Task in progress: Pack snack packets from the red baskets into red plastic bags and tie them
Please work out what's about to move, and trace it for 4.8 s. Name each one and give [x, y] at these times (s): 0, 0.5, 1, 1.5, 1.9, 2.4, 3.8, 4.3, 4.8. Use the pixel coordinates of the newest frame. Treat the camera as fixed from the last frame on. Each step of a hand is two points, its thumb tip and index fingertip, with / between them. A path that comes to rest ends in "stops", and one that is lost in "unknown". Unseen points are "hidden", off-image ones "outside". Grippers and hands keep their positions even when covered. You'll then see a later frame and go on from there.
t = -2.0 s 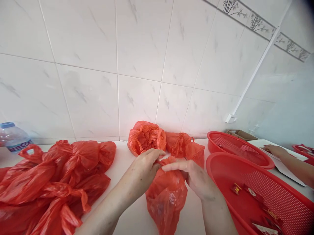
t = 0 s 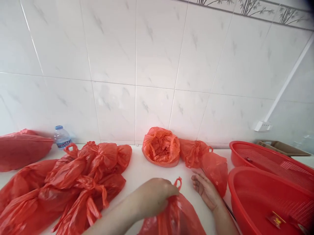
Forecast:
red plastic bag: [174, 219] [127, 174] [100, 148] stops
red plastic bag: [216, 170] [216, 170] [216, 164] [190, 195] [171, 200] [169, 192] [184, 189] [182, 216] [173, 211]
right hand: [196, 176]/[195, 171] [195, 174]/[193, 172] [203, 177]/[202, 167] [169, 205]/[163, 199] [195, 189]/[194, 181] [189, 194]/[193, 202] [216, 190]/[206, 193] [196, 195]/[197, 196] [196, 191]/[196, 184]

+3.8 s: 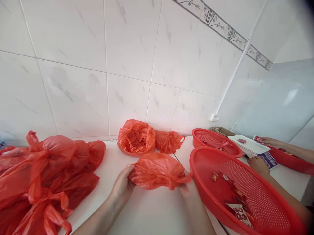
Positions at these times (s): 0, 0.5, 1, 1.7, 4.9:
red plastic bag: [158, 172] [155, 194] [148, 192] [148, 191] [154, 213]
left hand: [137, 166]/[136, 170] [146, 191]/[155, 180] [140, 172]/[137, 174] [143, 175]/[137, 174] [132, 201]/[139, 198]
right hand: [182, 166]/[175, 171] [167, 174]/[168, 175] [167, 171]/[168, 166] [170, 168]/[170, 171] outside/[149, 216]

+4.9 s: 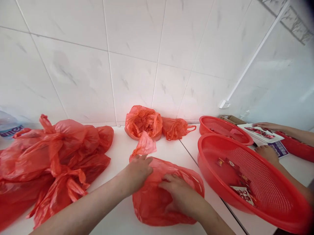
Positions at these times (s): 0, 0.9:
red plastic bag: [162, 191] [156, 183]
left hand: [142, 180]/[148, 178] [143, 177]/[153, 173]
right hand: [168, 213]/[158, 193] [173, 183]/[166, 168]

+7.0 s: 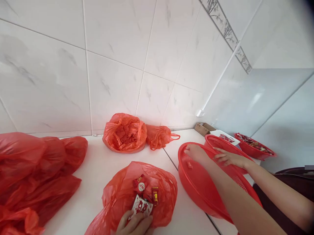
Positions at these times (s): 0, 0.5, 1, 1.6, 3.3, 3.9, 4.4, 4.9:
red plastic bag: hidden hidden [134, 201] [141, 200] [144, 177] [142, 191] [140, 194] [144, 193]
right hand: [182, 148]/[182, 149] [218, 161]/[216, 158] [166, 189]/[162, 182] [171, 191]/[176, 182] [169, 158]/[163, 157] [155, 168]/[154, 170] [150, 178]/[148, 175] [157, 168]/[153, 171]

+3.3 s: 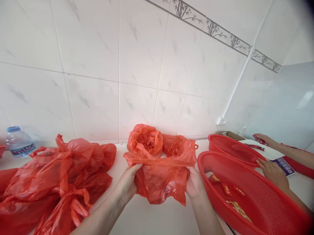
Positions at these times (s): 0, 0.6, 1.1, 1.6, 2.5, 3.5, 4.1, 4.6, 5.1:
red plastic bag: [161, 178] [160, 189] [158, 191] [161, 191] [159, 201] [160, 197] [158, 200] [159, 208] [166, 200]
left hand: [146, 163]/[147, 163] [154, 177]/[157, 175] [157, 176]/[159, 175] [148, 170]/[153, 178] [160, 183]/[162, 179] [157, 173]/[161, 177] [159, 179]/[158, 183] [160, 195]/[163, 192] [157, 192]/[162, 196]
right hand: [183, 162]/[178, 162] [171, 172]/[171, 174] [167, 181]/[165, 178] [172, 172]/[169, 175] [154, 186]/[152, 187] [168, 175]/[155, 178] [161, 189]/[158, 175] [163, 188]/[159, 183] [169, 178]/[168, 173]

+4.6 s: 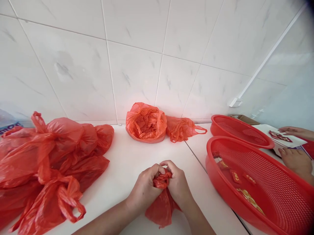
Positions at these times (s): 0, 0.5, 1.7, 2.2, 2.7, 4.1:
red plastic bag: [161, 201] [170, 193] [141, 172] [66, 141] [82, 126] [81, 119]
left hand: [162, 183]/[165, 181] [159, 181]/[165, 186] [136, 172]/[145, 161] [61, 159]/[53, 130] [80, 140]/[79, 122] [151, 175]/[164, 165]
right hand: [165, 176]/[161, 170] [173, 166]/[172, 160] [174, 160]/[171, 160] unknown

